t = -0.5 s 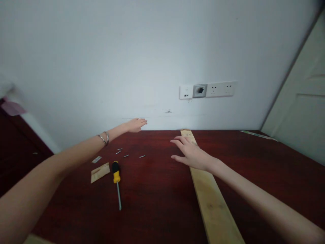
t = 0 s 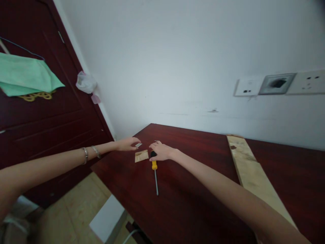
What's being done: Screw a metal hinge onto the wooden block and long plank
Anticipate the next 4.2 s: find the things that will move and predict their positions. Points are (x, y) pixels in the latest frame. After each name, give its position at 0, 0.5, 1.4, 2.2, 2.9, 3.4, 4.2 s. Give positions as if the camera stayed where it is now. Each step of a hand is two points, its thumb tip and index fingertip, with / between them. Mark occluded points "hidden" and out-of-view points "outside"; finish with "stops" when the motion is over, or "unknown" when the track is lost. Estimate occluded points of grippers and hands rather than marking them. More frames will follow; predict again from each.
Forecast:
long wooden plank: (255, 180) (255, 180) (255, 180) (255, 180) (265, 208) (266, 213) (266, 217)
small wooden block: (142, 156) (141, 157) (151, 144) (223, 170) stops
left hand: (138, 149)/(142, 145) (136, 164)/(139, 150) (144, 151)/(150, 137) (210, 177)/(218, 166) (212, 174)/(220, 166) (213, 174)/(220, 164) (214, 176)/(221, 163)
right hand: (150, 161)/(149, 149) (147, 162)/(144, 148) (156, 151)/(154, 136) (234, 183)/(231, 160) (249, 182)/(260, 170) (249, 184)/(255, 176) (248, 182)/(254, 174)

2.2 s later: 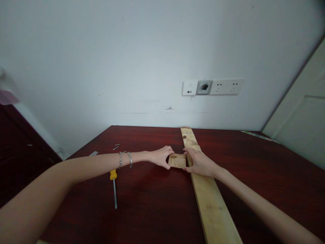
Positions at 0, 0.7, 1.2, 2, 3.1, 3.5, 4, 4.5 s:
long wooden plank: (203, 182) (203, 181) (203, 184) (203, 187) (191, 153) stops
right hand: (185, 168)/(183, 150) (194, 164)/(201, 152) (195, 165)/(198, 157) (193, 164)/(197, 157) (140, 147)/(138, 143) (136, 152)/(133, 149) (147, 150)/(144, 148) (151, 149)/(148, 148)

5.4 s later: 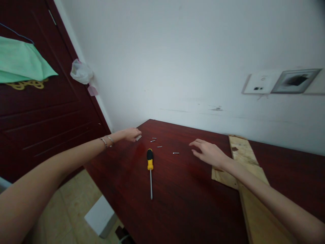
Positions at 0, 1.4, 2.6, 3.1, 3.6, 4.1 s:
metal hinge: (138, 138) (247, 145) (241, 159) (245, 165) (260, 164) (267, 163)
left hand: (136, 139)/(139, 137) (236, 150)/(245, 142) (231, 163)/(234, 154) (234, 172)/(240, 160) (244, 172)/(255, 154) (246, 170)/(258, 151)
right hand: (194, 150)/(190, 146) (242, 145)/(240, 142) (244, 171)/(239, 154) (242, 175)/(237, 159) (254, 175)/(251, 154) (270, 178)/(262, 153)

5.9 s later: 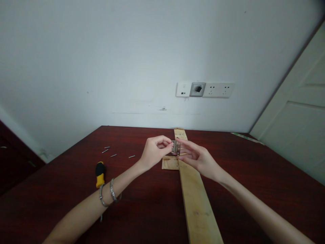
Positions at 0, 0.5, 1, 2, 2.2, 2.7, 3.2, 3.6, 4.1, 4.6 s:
metal hinge: (176, 148) (178, 148) (179, 148) (182, 148) (182, 148) (179, 146) stops
left hand: (173, 145)/(172, 145) (178, 147)/(177, 146) (180, 151)/(179, 148) (181, 150)/(181, 151) (181, 152)/(180, 151) (180, 150)/(178, 149) (179, 149)/(179, 147) (181, 150)/(182, 149) (178, 148)/(179, 147) (176, 149)/(175, 148)
right hand: (180, 158)/(174, 140) (179, 158)/(177, 139) (179, 158)/(177, 140) (181, 156)/(180, 142) (179, 155)/(176, 142) (181, 152)/(179, 145) (180, 155)/(177, 136) stops

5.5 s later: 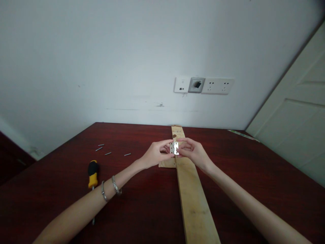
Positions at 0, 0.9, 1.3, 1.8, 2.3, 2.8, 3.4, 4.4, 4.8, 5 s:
metal hinge: (174, 148) (172, 155) (174, 159) (175, 161) stops
left hand: (175, 157)/(176, 141) (172, 161)/(175, 152) (177, 166)/(173, 160) (174, 167)/(174, 162) (174, 167)/(175, 162) (175, 168)/(175, 161) (173, 168)/(175, 161) (171, 171)/(173, 156) stops
right hand: (177, 151)/(177, 142) (175, 163)/(171, 150) (177, 164)/(173, 156) (178, 165)/(174, 158) (179, 166)/(175, 157) (180, 165)/(177, 158) (179, 165)/(177, 158) (179, 165)/(177, 158) (181, 166)/(178, 157) (182, 166)/(179, 156)

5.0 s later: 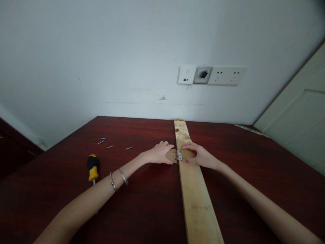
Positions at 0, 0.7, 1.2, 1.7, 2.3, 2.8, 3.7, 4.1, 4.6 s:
silver screw: (129, 148) (129, 148) (129, 148) (129, 148) (132, 149) (171, 141) (180, 142) (181, 147) (179, 153)
left hand: (172, 165)/(174, 149) (167, 145)/(170, 132) (119, 132)/(121, 131) (124, 151)/(125, 150) (129, 149)/(129, 152) (169, 144)/(169, 145) (171, 142)/(173, 141) (166, 135)/(167, 135) (164, 134)/(166, 135)
right hand: (184, 160)/(181, 150) (189, 144)/(186, 140) (176, 158)/(172, 154) (169, 173)/(166, 171) (172, 169)/(169, 169) (175, 148)/(172, 144) (180, 142)/(180, 143) (182, 147)/(182, 148) (181, 149)/(180, 150)

